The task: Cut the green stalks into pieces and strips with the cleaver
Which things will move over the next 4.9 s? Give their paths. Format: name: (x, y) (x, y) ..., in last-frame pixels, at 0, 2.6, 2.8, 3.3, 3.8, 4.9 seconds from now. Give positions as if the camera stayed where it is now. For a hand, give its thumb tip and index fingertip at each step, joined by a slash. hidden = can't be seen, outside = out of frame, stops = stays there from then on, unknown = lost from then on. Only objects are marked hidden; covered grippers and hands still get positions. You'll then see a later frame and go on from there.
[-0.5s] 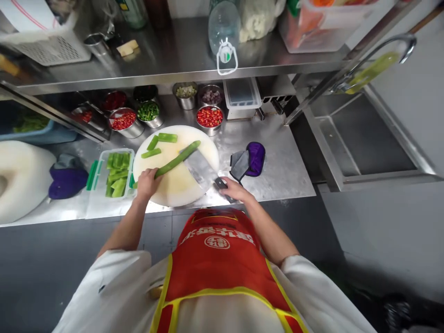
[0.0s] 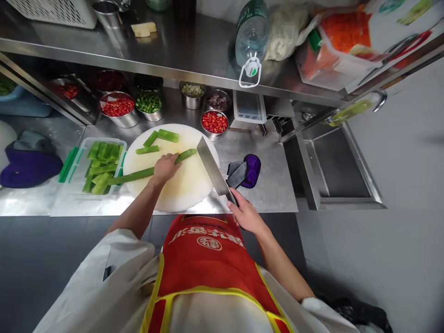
cleaver with black handle: (215, 172) (216, 169) (215, 165) (204, 165) (203, 165) (184, 175)
long green stalk: (153, 170) (152, 166) (152, 166) (152, 166) (152, 166) (138, 177)
short green stalk piece: (147, 150) (151, 152) (175, 154) (181, 152) stops
left hand: (179, 164)/(177, 155) (150, 159)/(151, 158) (169, 159)/(170, 160) (173, 157)/(176, 155) (168, 156)/(169, 157) (160, 180)/(163, 174)
right hand: (228, 204)/(227, 190) (219, 191)/(222, 185) (219, 189)/(222, 184) (215, 188)/(213, 180) (215, 194)/(213, 185) (197, 202)/(193, 190)

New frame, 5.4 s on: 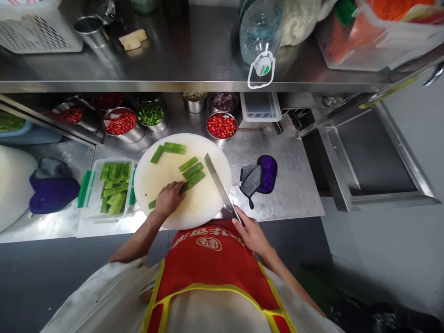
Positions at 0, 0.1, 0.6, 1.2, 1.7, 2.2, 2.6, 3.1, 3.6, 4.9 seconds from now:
cleaver with black handle: (221, 187) (220, 187) (220, 188) (212, 198) (205, 205) (204, 204) (203, 202) (227, 193) (224, 193) (208, 209)
long green stalk: (177, 190) (177, 190) (180, 186) (179, 186) (180, 186) (178, 186) (169, 200) (190, 194) (197, 185) (197, 185)
left hand: (186, 192)/(187, 182) (184, 192)/(184, 184) (186, 188)/(187, 181) (185, 187)/(185, 182) (186, 184)/(188, 183) (187, 185)/(189, 184) (174, 202)/(176, 194) (190, 197)/(187, 190) (192, 191)/(189, 186) (184, 187)/(184, 186)
right hand: (234, 219)/(230, 205) (233, 220)/(229, 206) (235, 219)/(231, 204) (233, 232)/(227, 214) (223, 240)/(216, 219) (218, 236)/(213, 218) (222, 238)/(216, 222) (240, 224)/(236, 209) (239, 225)/(235, 210) (230, 249)/(221, 227)

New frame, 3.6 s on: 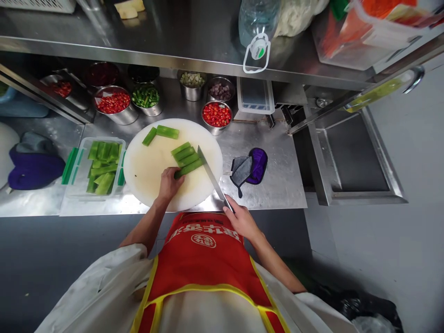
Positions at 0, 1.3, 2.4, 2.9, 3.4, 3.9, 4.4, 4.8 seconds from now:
cleaver with black handle: (214, 179) (196, 190) (208, 185) (222, 181) (218, 181) (215, 181) (219, 178) (217, 172)
short green stalk piece: (181, 148) (181, 148) (181, 148) (181, 148) (181, 148) (184, 148) (175, 145) (165, 142)
left hand: (182, 176)/(180, 171) (174, 171)/(174, 170) (140, 185)/(139, 183) outside (158, 144)/(159, 142) (193, 152)/(191, 150) (185, 147)/(179, 147) (164, 144)/(160, 140)
right hand: (225, 208)/(223, 195) (214, 227)/(208, 207) (224, 220)/(221, 207) (216, 205)/(227, 199) unknown

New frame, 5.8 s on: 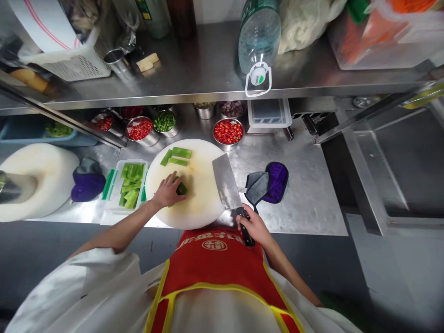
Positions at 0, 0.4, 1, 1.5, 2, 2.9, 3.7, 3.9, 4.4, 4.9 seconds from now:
cleaver with black handle: (228, 187) (228, 188) (215, 193) (209, 197) (207, 197) (212, 184) (208, 185) (209, 188) (214, 186) (206, 189)
long green stalk: (182, 191) (169, 192) stops
green stalk segment: (181, 187) (194, 189) (205, 194) (204, 194) (204, 193) (211, 189) (211, 190) (207, 192) stops
green stalk segment: (186, 185) (175, 187) stops
left hand: (185, 197)/(185, 180) (201, 195)/(197, 182) (206, 202)/(207, 196) (205, 200)/(205, 197) (204, 200)/(204, 197) (211, 193)/(211, 191) (211, 197)/(211, 192) (205, 201)/(207, 196) stops
right hand: (237, 216)/(236, 205) (232, 210)/(237, 210) (240, 218)/(234, 212) (239, 227)/(229, 220) (238, 228)/(229, 223) (239, 212)/(233, 206) (232, 210)/(226, 203) (231, 214)/(224, 208) (235, 209)/(230, 202) (234, 217)/(228, 212)

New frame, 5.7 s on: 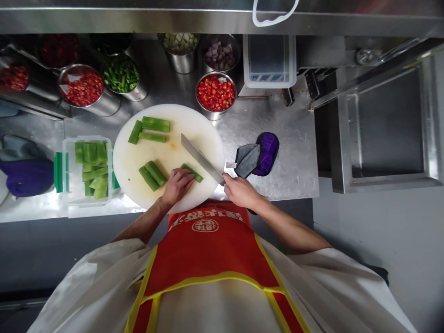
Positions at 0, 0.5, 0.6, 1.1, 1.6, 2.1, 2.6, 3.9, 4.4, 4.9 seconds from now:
cleaver with black handle: (204, 162) (198, 162) (198, 163) (204, 169) (196, 162) (198, 164) (201, 169) (189, 166) (205, 165) (202, 172)
green stalk segment: (192, 172) (196, 169) (197, 169) (196, 170) (185, 161) (148, 145) stops
green stalk segment: (156, 173) (156, 173) (156, 173) (156, 173) (156, 173) (156, 175) (193, 174) (192, 175) (197, 170) (197, 171)
left hand: (194, 181)/(195, 176) (199, 180)/(199, 173) (199, 179)/(199, 172) (201, 178)/(200, 171) (197, 168)/(193, 164) (165, 178)/(159, 162) (199, 182)/(192, 171) (197, 182)/(196, 174) (202, 181)/(199, 171) (201, 180)/(200, 173)
right hand: (226, 186)/(223, 182) (227, 192)/(222, 187) (228, 194)/(222, 188) (232, 200)/(226, 195) (222, 188)/(217, 183) (225, 191)/(219, 185) (225, 198)/(218, 185) (218, 195)/(214, 191) (227, 193)/(224, 188) (229, 204)/(225, 198)

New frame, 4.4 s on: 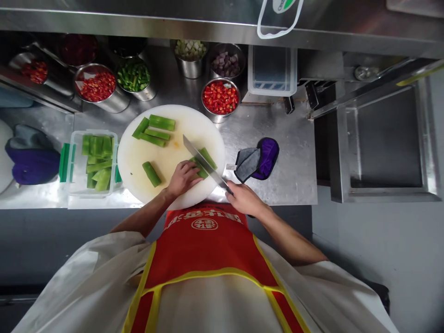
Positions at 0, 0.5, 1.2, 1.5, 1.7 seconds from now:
cleaver with black handle: (206, 164) (202, 171) (200, 167) (194, 172) (210, 168)
green stalk segment: (198, 168) (198, 169) (199, 173) (190, 181) (199, 178)
left hand: (202, 179)/(200, 170) (201, 179)/(200, 171) (202, 184)/(202, 176) (195, 188)/(197, 180) (198, 184)/(200, 177)
right hand: (226, 192)/(223, 188) (227, 203)/(224, 197) (217, 193)/(212, 188) (215, 195)/(213, 193) (222, 191)/(221, 190)

